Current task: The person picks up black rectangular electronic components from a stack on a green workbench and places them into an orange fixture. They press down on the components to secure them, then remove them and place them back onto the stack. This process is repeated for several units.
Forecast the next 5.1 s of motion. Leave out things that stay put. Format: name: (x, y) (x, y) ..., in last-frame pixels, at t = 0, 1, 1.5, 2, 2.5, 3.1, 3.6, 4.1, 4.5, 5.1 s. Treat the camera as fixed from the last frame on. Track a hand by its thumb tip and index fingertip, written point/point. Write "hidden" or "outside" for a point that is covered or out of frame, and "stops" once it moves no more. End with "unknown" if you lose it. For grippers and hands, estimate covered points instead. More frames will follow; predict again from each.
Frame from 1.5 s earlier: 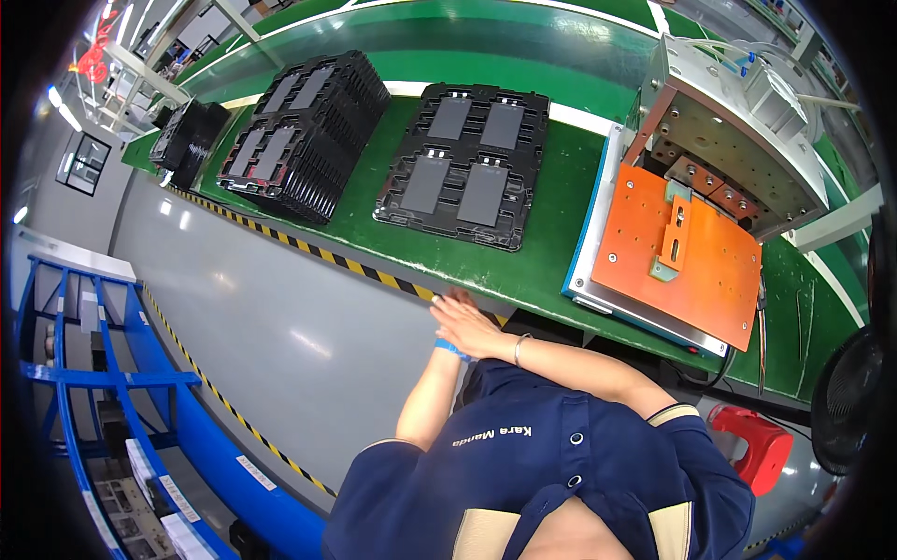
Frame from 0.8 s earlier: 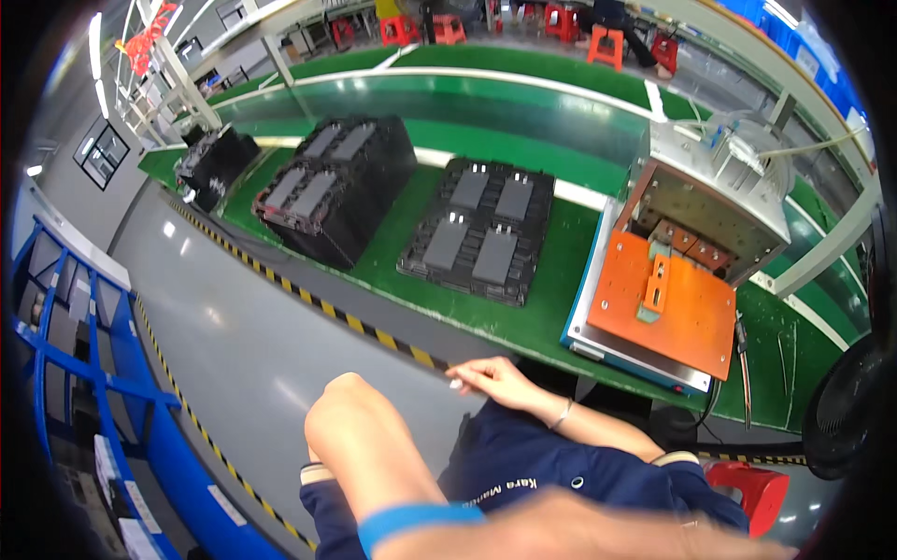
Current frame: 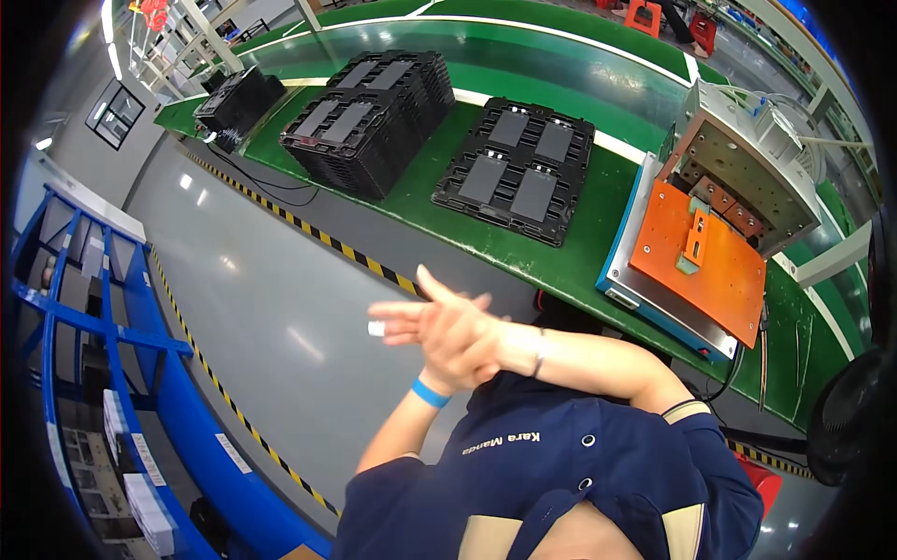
black rectangular battery cell: (507, 127) (507, 127) (507, 127) (513, 119) (515, 120) (551, 132) (608, 157) stops
black rectangular battery cell: (554, 141) (554, 141) (554, 141) (554, 157) (549, 156) (673, 224) (703, 272) (703, 273) (699, 283) (698, 283)
left hand: (476, 357)/(459, 323) (431, 330)/(437, 307) (444, 169)/(435, 182) (530, 132)/(496, 120) (532, 130)/(493, 117) (540, 117)/(532, 121) (546, 115)/(544, 114) (668, 300)/(689, 265) (667, 306)/(681, 284) (667, 304)/(677, 285)
right hand: (431, 267)/(381, 296) (432, 376)/(395, 332) (622, 203)/(620, 197) (549, 142)/(551, 138) (547, 140)/(548, 138) (689, 227)/(683, 202) (719, 301)/(721, 273) (714, 262)/(717, 243) (713, 271)/(714, 249) (713, 272)/(710, 243)

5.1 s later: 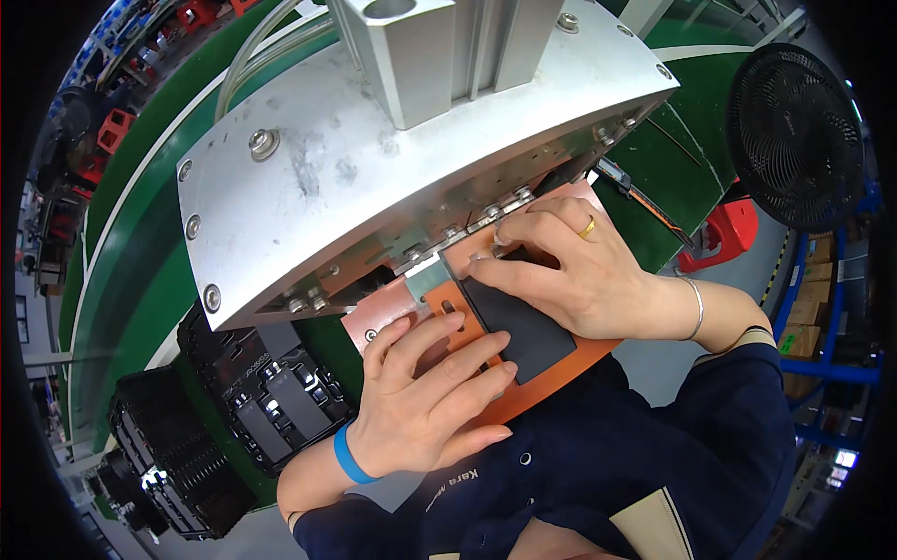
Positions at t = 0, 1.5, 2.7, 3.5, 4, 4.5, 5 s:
black rectangular battery cell: (519, 316) (516, 318) (512, 310) (503, 293) stops
right hand: (524, 284)/(485, 269) (538, 277)/(535, 269) (557, 368)/(584, 331) (550, 346)/(578, 306) (559, 343)/(590, 308) stops

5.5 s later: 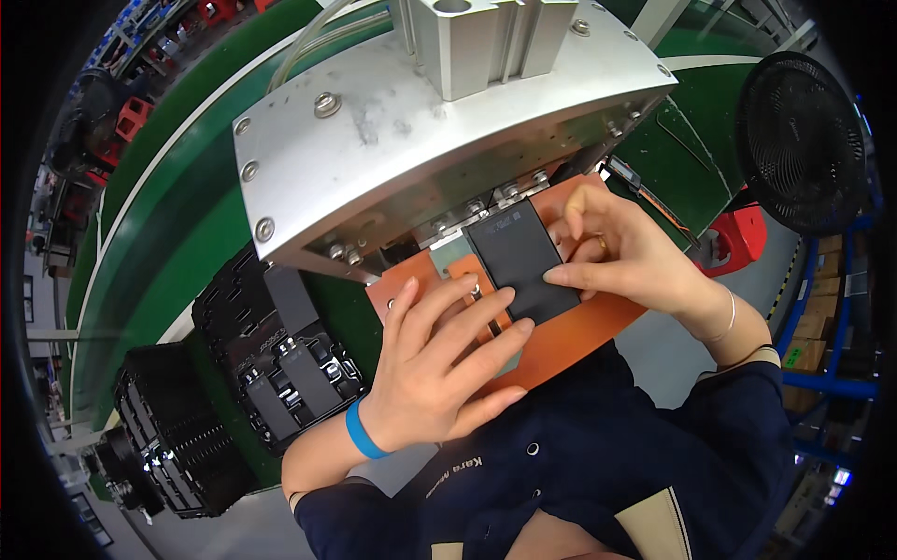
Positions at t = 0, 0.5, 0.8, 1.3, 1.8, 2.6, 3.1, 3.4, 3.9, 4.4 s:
black rectangular battery cell: (290, 298) (290, 298) (290, 298) (290, 282) (488, 398) (531, 303) (536, 299) (535, 300) (535, 295) (527, 293)
black rectangular battery cell: (523, 263) (435, 342) (198, 356) (228, 326) (238, 318) (242, 331) stops
left hand: (520, 394)/(514, 331) (411, 368)/(395, 379) (192, 350)/(194, 344) (238, 324)/(199, 319) (239, 319)/(212, 305) (536, 439)/(515, 355) (548, 433)/(542, 347) (546, 430)/(543, 346) (547, 431)/(543, 346) (534, 446)/(517, 344)
right hand: (561, 275)/(583, 240) (491, 383)/(491, 336) (324, 334)/(318, 328) (296, 292)/(286, 283) (523, 386)/(456, 395) (536, 265)/(519, 251) (544, 268)/(535, 248) (544, 263)/(533, 249) (540, 269)/(506, 255) (568, 352)/(555, 307)

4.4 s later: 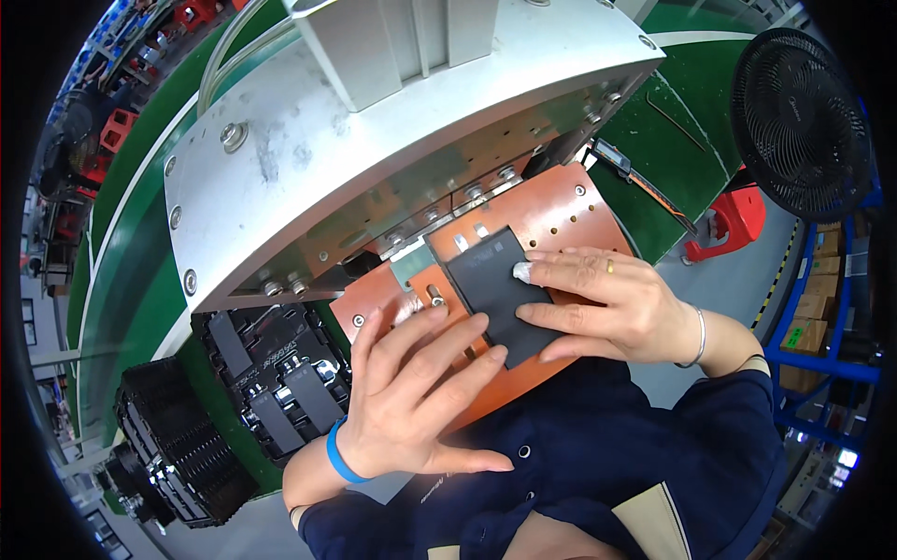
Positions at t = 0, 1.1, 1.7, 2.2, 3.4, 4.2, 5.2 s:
black rectangular battery cell: (505, 298) (495, 277) (492, 270) (438, 366) (258, 322) stops
black rectangular battery cell: (276, 421) (276, 421) (276, 421) (276, 421) (271, 405) (282, 300) (282, 321)
black rectangular battery cell: (314, 399) (314, 399) (314, 399) (314, 399) (318, 394) (535, 287) (511, 308)
left hand: (516, 459)/(494, 355) (522, 444)/(502, 348) (517, 428)/(502, 332) (433, 385)/(420, 347) (278, 395)/(256, 413) (273, 295)/(271, 313) (519, 437)/(509, 355)
right hand: (552, 359)/(535, 313) (546, 334)/(531, 297) (581, 259)/(551, 212) (495, 375)/(499, 337) (315, 394)/(307, 392) (582, 278)/(541, 270) (526, 267)/(504, 251)

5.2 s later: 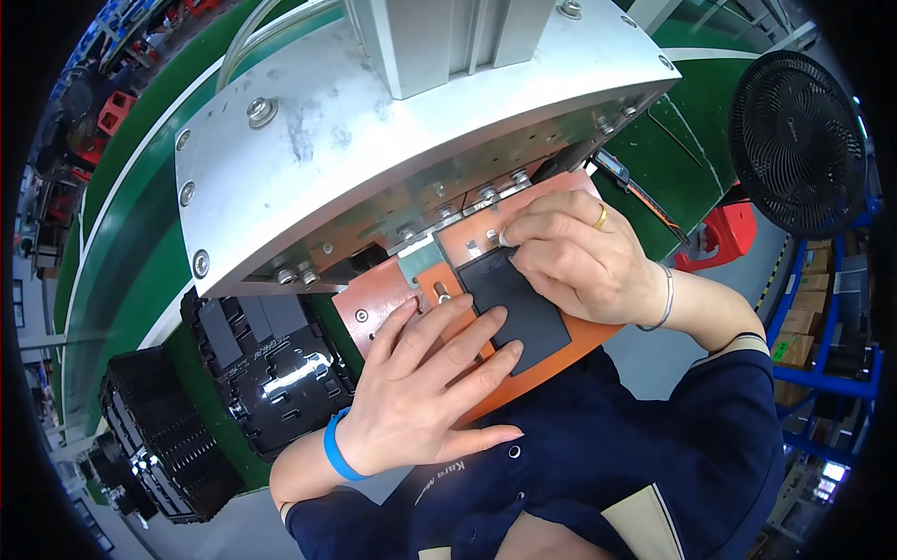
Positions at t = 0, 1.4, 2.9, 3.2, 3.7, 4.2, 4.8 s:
black rectangular battery cell: (514, 308) (514, 309) (497, 275) (497, 278) (496, 276) (497, 274) (520, 299)
right hand: (531, 268)/(512, 251) (522, 251)/(485, 238) (541, 337)/(525, 294) (543, 337)/(527, 294) (545, 337)/(527, 296) (569, 337)/(529, 256) (553, 307)/(585, 276)

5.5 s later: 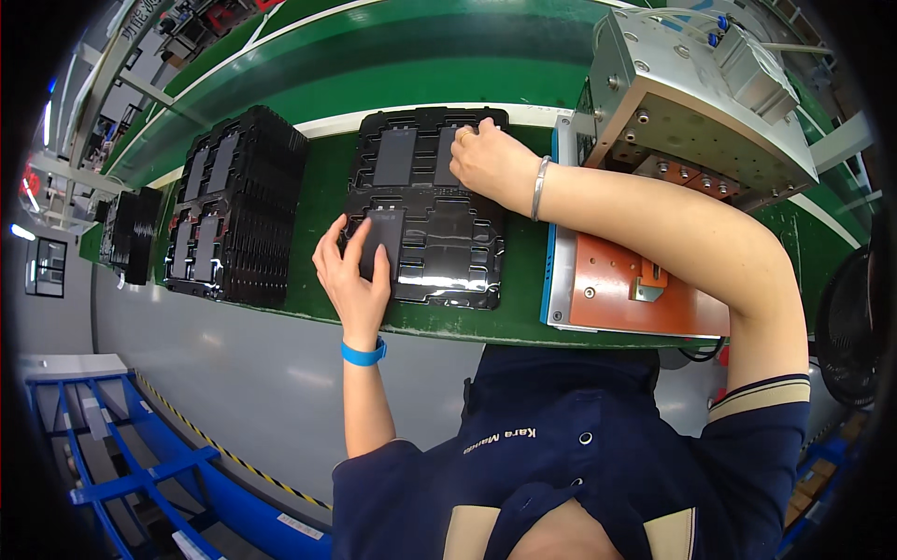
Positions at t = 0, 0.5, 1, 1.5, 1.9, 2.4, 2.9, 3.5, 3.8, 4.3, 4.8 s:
black rectangular battery cell: (476, 158) (496, 188) (683, 270) (675, 274) (678, 270) (676, 271) (679, 270) (674, 242) (670, 244) (667, 250) (666, 252)
left hand: (379, 250)/(369, 222) (379, 258)/(382, 230) (504, 287)/(497, 239) (622, 387)/(659, 313) (624, 385)/(657, 314) (623, 386)/(657, 315) (620, 387)/(657, 313) (632, 368)/(648, 291) (630, 372)/(651, 294) stops
right hand: (477, 167)/(474, 159) (488, 201)/(482, 185) (702, 311)/(694, 276) (682, 256)/(678, 234) (690, 248)/(694, 223) (691, 246)/(689, 221) (684, 255)/(674, 226) (674, 308)/(684, 270) (671, 313)/(682, 272) stops

